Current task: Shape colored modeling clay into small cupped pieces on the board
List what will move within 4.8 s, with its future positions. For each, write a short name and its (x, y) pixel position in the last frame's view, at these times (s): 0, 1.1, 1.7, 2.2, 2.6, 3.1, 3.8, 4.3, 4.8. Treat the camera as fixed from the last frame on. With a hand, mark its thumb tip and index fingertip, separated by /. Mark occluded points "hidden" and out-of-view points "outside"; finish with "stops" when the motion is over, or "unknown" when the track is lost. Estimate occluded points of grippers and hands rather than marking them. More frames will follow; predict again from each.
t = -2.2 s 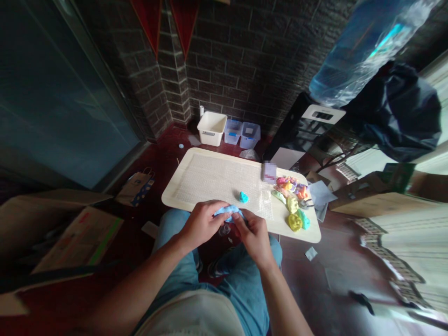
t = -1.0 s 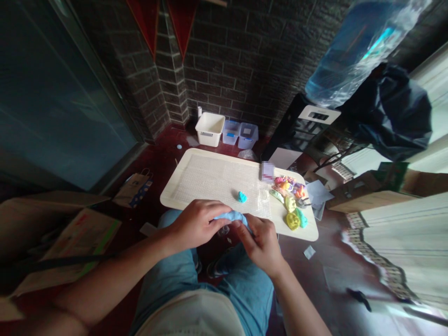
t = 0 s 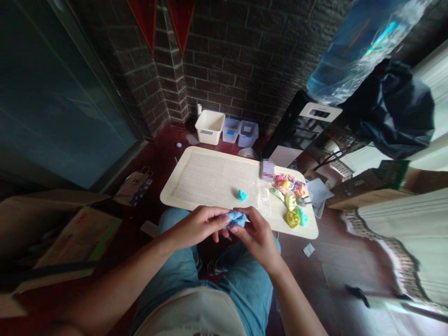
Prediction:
light blue modeling clay: (235, 219) (227, 213) (230, 212) (236, 215) (230, 220) (234, 221) (229, 217) (229, 227) (233, 227)
left hand: (232, 220)/(240, 219) (234, 217)/(238, 207) (232, 212)/(237, 207) (233, 210)/(241, 206) (233, 220)/(237, 210) (233, 233)/(250, 212) (237, 229)/(240, 199) (236, 240)/(235, 229) (234, 234)/(223, 240)
right hand: (231, 226)/(233, 212) (239, 213)/(232, 197) (228, 220)/(230, 199) (231, 213)/(230, 208) (251, 210)/(229, 201) (237, 216)/(230, 217) (242, 219)/(227, 219) (227, 234)/(230, 239) (227, 229)/(234, 248)

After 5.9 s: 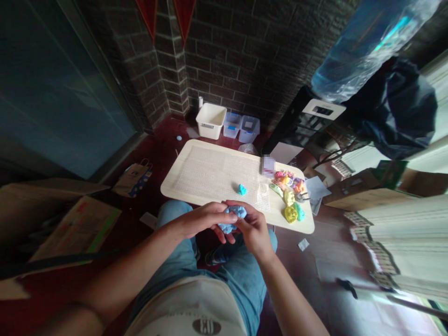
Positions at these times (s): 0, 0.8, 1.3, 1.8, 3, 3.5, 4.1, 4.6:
light blue modeling clay: (232, 217) (230, 217) (232, 221) (231, 214) (231, 216) (234, 219) (230, 211) (234, 208)
left hand: (240, 219)/(242, 224) (236, 234)/(242, 228) (239, 218)/(247, 219) (234, 204)/(246, 206) (242, 214)/(248, 216) (235, 221)/(249, 212) (229, 191)/(242, 204) (234, 193)/(245, 202)
right hand: (230, 213)/(227, 205) (228, 220)/(220, 219) (228, 219)/(222, 210) (237, 221)/(232, 197) (246, 209)/(234, 209) (236, 212)/(232, 213) (221, 232)/(237, 197) (231, 212)/(242, 202)

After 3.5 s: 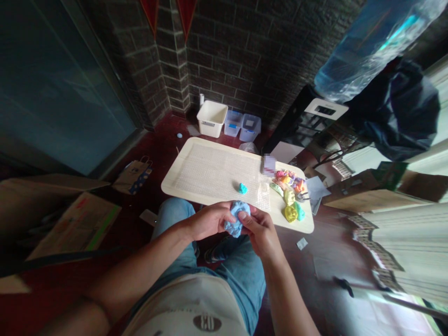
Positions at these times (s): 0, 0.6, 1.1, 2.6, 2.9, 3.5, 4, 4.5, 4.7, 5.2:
light blue modeling clay: (237, 218) (232, 210) (237, 207) (241, 205) (242, 208) (240, 204) (238, 208) (237, 217) (238, 217) (238, 211)
left hand: (238, 220)/(251, 211) (231, 190)/(244, 204) (236, 192)/(247, 201) (236, 191)/(248, 194) (238, 196)/(249, 199) (236, 203)/(245, 199) (244, 208)/(247, 208) (238, 229)/(253, 213) (240, 231)/(255, 212) (241, 211)/(249, 205)
right hand: (238, 211)/(234, 212) (224, 231)/(239, 196) (234, 211)/(245, 201) (233, 209)/(247, 192) (236, 207)/(243, 200) (241, 209)/(246, 195) (249, 209)/(242, 199) (236, 215)/(232, 212) (236, 214)/(236, 213) (258, 207)/(233, 204)

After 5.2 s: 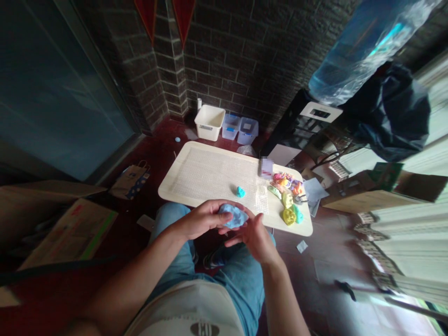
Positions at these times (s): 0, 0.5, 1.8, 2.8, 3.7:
light blue modeling clay: (233, 217) (233, 222) (241, 220) hidden (243, 208)
left hand: (236, 216)/(244, 210) (234, 217)/(246, 211) (243, 211)/(253, 213) unknown
right hand: (253, 212)/(229, 209) (238, 223)/(229, 213) (234, 222)/(241, 208) unknown

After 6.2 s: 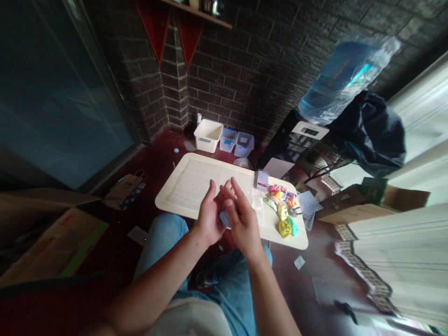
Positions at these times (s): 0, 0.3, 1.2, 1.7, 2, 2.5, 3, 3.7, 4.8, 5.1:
light blue modeling clay: (225, 219) (225, 217) (226, 210) hidden hidden hidden (233, 207) (218, 219) (223, 210) (221, 213)
left hand: (214, 181)/(235, 182) (226, 191)/(241, 186) (222, 188)/(227, 177) (205, 193)/(214, 176) unknown
right hand: (229, 199)/(232, 177) (226, 199)/(228, 176) (242, 193)/(231, 179) (209, 199)/(216, 175) (210, 208)/(212, 185) (223, 207)/(229, 184) (252, 195)/(246, 179) (231, 200)/(233, 177) (223, 196)/(222, 177) (227, 194)/(236, 172)

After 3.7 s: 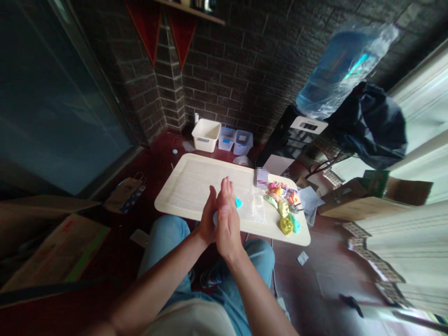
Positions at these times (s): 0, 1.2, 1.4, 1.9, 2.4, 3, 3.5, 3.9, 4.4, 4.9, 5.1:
light blue modeling clay: (216, 219) (220, 210) (218, 213) (227, 217) (227, 214) (226, 211) (221, 240) (226, 225) (230, 213) (229, 214) (222, 209)
left hand: (212, 185)/(230, 178) (218, 183)/(233, 178) (210, 182)/(227, 174) (238, 197)/(241, 186) (206, 179)/(222, 169) (215, 174)/(241, 177) (216, 189)/(238, 181) unknown
right hand: (227, 200)/(229, 176) (220, 196)/(218, 177) (223, 194)/(232, 171) (249, 184)/(251, 168) (205, 200)/(208, 171) (235, 180)/(231, 157) (224, 206)/(208, 179) (239, 250)/(200, 222) (243, 172)/(222, 180) (242, 180)/(226, 189) (237, 189)/(230, 186)

